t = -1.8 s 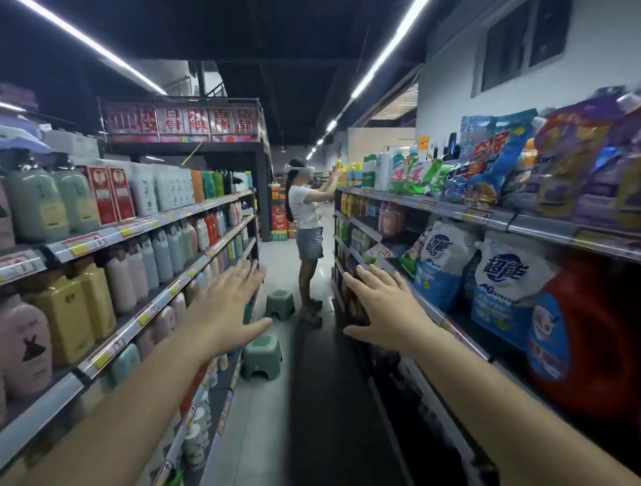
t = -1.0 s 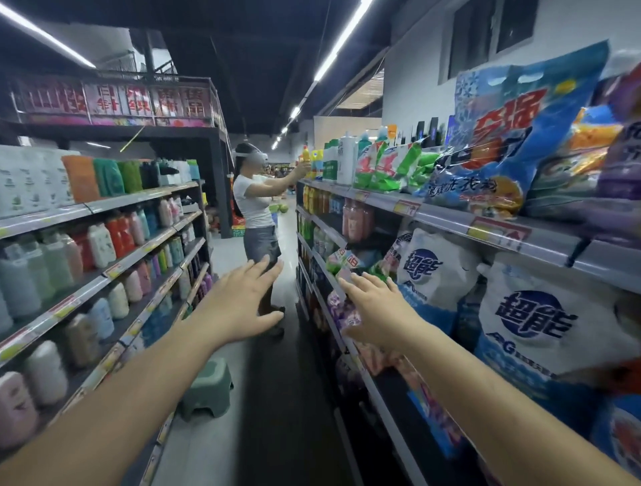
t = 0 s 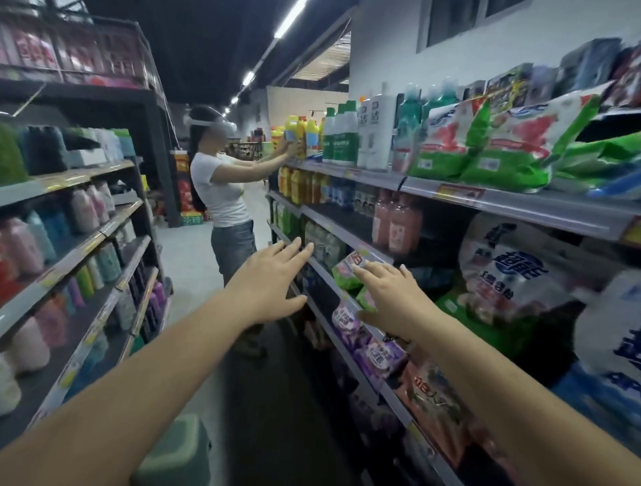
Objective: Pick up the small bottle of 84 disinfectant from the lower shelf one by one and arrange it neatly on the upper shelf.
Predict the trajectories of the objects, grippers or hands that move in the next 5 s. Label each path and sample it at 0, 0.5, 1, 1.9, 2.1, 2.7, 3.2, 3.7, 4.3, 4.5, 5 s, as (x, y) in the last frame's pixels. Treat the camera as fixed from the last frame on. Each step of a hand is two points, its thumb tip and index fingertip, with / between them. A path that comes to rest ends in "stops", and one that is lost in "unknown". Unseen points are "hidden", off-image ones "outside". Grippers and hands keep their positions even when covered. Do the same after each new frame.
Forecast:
small 84 disinfectant bottle with red cap: hidden hidden (335, 249) (335, 249) (335, 249) (335, 249) (332, 252) (332, 252) (320, 243) (317, 237) (310, 199)
left hand: (313, 290)/(316, 233) (299, 241)/(301, 210) (289, 221)/(290, 197) (297, 224)/(304, 204) (301, 237)/(311, 224) (316, 250)/(324, 241) (324, 249)/(331, 245) (324, 250)/(328, 247) (313, 243)/(317, 241) (310, 239)/(314, 236) (301, 203)/(304, 198)
right hand: (353, 310)/(349, 259) (326, 244)/(325, 216) (309, 222)/(312, 202) (302, 237)/(308, 223) (307, 246)/(313, 234) (320, 255)/(330, 247) (329, 249)/(340, 245) (323, 249)/(338, 246) (310, 242)/(322, 236) (307, 236)/(318, 229) (300, 202)/(311, 191)

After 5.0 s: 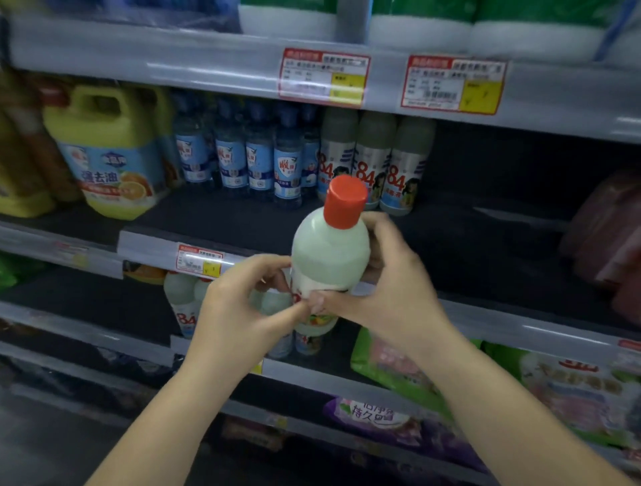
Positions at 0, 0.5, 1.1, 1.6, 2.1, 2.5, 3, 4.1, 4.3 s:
small 84 disinfectant bottle with red cap: (329, 259) (389, 205) (400, 199) (394, 196) (395, 190) (392, 181) (391, 176) stops
left hand: (320, 305)/(307, 272) (374, 243)/(363, 217) (401, 239)/(388, 191) (399, 231)/(382, 188) (389, 235)/(381, 198) (392, 218)/(378, 188) (389, 215)/(373, 186) (323, 250)/(318, 232) (274, 273)/(280, 269)
right hand: (304, 300)/(335, 225) (367, 242)/(402, 172) (392, 214)/(408, 165) (386, 222)/(400, 187) (388, 232)/(403, 232) (393, 216)/(394, 220) (389, 218)/(394, 211) (333, 261)/(328, 240) (316, 280)/(305, 268)

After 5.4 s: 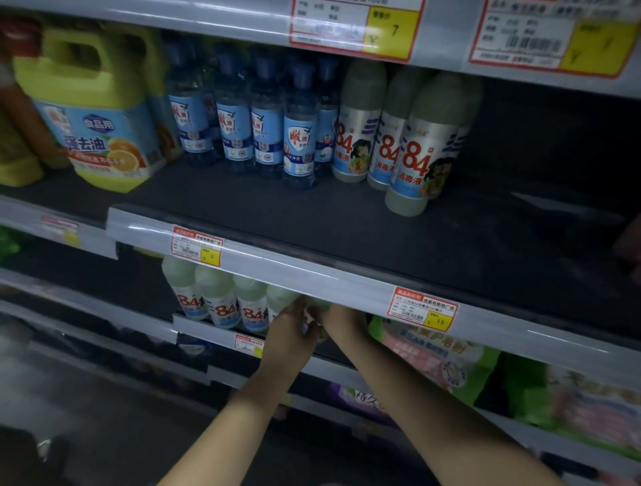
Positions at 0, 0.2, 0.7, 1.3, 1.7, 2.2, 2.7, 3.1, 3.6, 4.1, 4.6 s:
small 84 disinfectant bottle with red cap: (425, 145) (425, 145) (425, 145) (425, 145) (425, 145) (425, 145) (425, 145) (425, 145) (425, 145) (428, 157) (449, 159)
small 84 disinfectant bottle with red cap: (316, 316) (319, 316) (313, 342) (311, 285) (344, 174) (362, 160) (371, 161) (369, 157) (371, 147) (369, 152) (369, 152)
left hand: (312, 319)/(316, 302) (312, 324)/(317, 300) (316, 363)/(310, 322) (330, 341)/(312, 292) (349, 213)/(328, 169) (395, 179)/(353, 148) (404, 147)/(370, 141) (399, 138)/(371, 137) (387, 171)/(374, 152) (409, 190)/(409, 169) (424, 194)/(424, 175)
right hand: (314, 300)/(323, 307) (312, 307)/(320, 300) (308, 362)/(305, 323) (277, 352)/(298, 238) (318, 227)/(371, 97) (356, 200)/(409, 108) (383, 210)/(416, 147) (390, 212)/(423, 160) (409, 217)/(438, 175) (408, 191)/(428, 156) (426, 188)/(455, 162)

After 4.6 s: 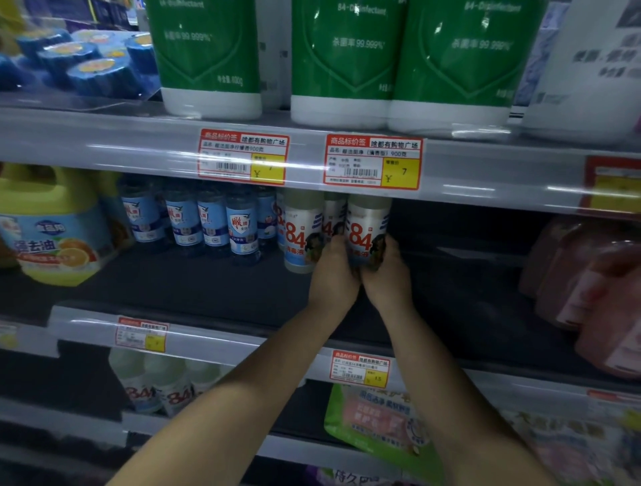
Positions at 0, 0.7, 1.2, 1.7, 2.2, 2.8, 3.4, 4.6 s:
small 84 disinfectant bottle with red cap: (302, 230) (303, 224) (320, 227) (319, 229) stops
small 84 disinfectant bottle with red cap: (234, 401) (234, 401) (234, 401) (234, 401) (234, 401) (234, 401) (232, 391) (152, 438)
left hand: (353, 260)/(352, 243) (318, 246)/(294, 222) (330, 250)/(306, 228) (325, 253)/(308, 221) (240, 345)/(212, 302) (226, 413)/(215, 379) (217, 434)/(225, 389) (202, 447)/(180, 413)
right hand: (354, 255)/(376, 230) (301, 267)/(312, 222) (308, 278)/(335, 230) (324, 290)/(328, 233) (273, 329)/(260, 285) (262, 410)/(253, 389) (227, 414)/(255, 375) (164, 453)/(186, 391)

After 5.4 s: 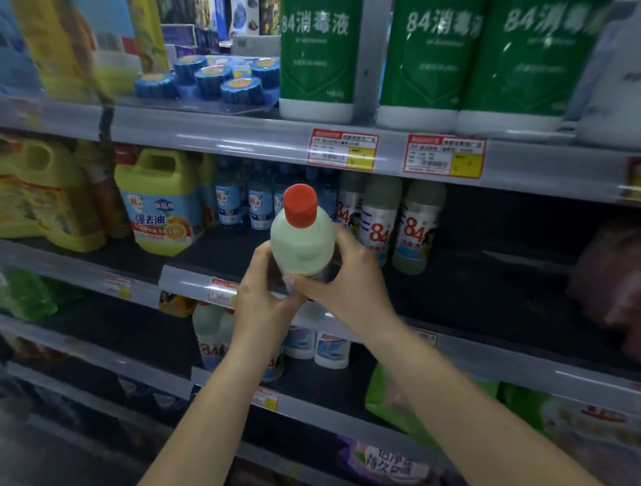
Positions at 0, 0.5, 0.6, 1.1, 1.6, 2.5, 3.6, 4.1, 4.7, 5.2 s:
small 84 disinfectant bottle with red cap: (301, 238) (321, 226) (323, 224) (331, 217) (333, 215) (343, 213) stops
small 84 disinfectant bottle with red cap: (272, 366) (272, 366) (272, 366) (272, 366) (272, 366) (272, 366) (272, 366) (269, 351) (265, 346) (259, 361)
left hand: (307, 282)/(298, 244) (328, 260)/(317, 237) (326, 254)/(317, 233) (339, 236)/(318, 220) (355, 228)/(323, 216) (340, 241)/(325, 228) (244, 360)/(242, 346) (264, 366)/(260, 339) (264, 372)/(260, 356) (264, 382)/(252, 366)
right hand: (284, 277)/(305, 228) (317, 250)/(331, 212) (318, 247)/(333, 209) (330, 258)/(336, 227) (331, 272)/(342, 229) (340, 273)/(345, 229) (281, 367)/(271, 343) (264, 346)/(279, 328) (250, 355)/(265, 329) (243, 375)/(253, 339)

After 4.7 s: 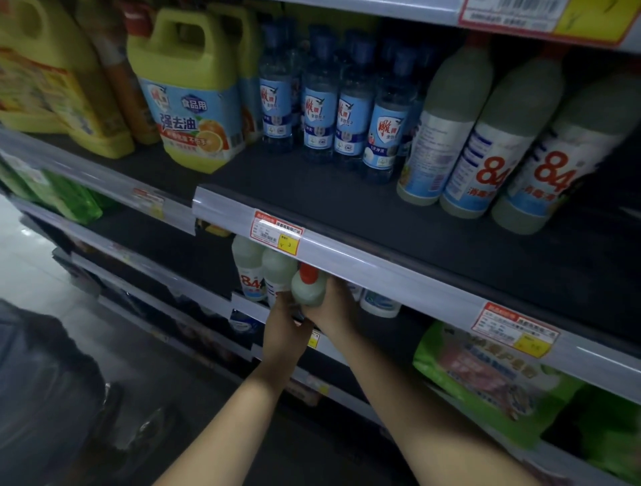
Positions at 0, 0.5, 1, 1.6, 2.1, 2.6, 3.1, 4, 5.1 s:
small 84 disinfectant bottle with red cap: (309, 287) (303, 313) (310, 300) (439, 216) (543, 205) (558, 192) (545, 192) (553, 183) (563, 179)
left hand: (308, 318)/(305, 301) (311, 337)/(298, 319) (308, 334)/(298, 298) (417, 274)/(417, 208) (520, 248)/(521, 193) (553, 246)/(564, 186) (530, 257)/(536, 210) (520, 249)/(514, 192) (274, 285)/(260, 261)
right hand: (294, 299)/(311, 271) (288, 329)/(300, 289) (286, 326)/(307, 275) (402, 259)/(454, 180) (515, 237)/(585, 160) (529, 221)/(583, 178) (518, 236)/(569, 212) (533, 232)/(620, 199) (292, 292)/(296, 258)

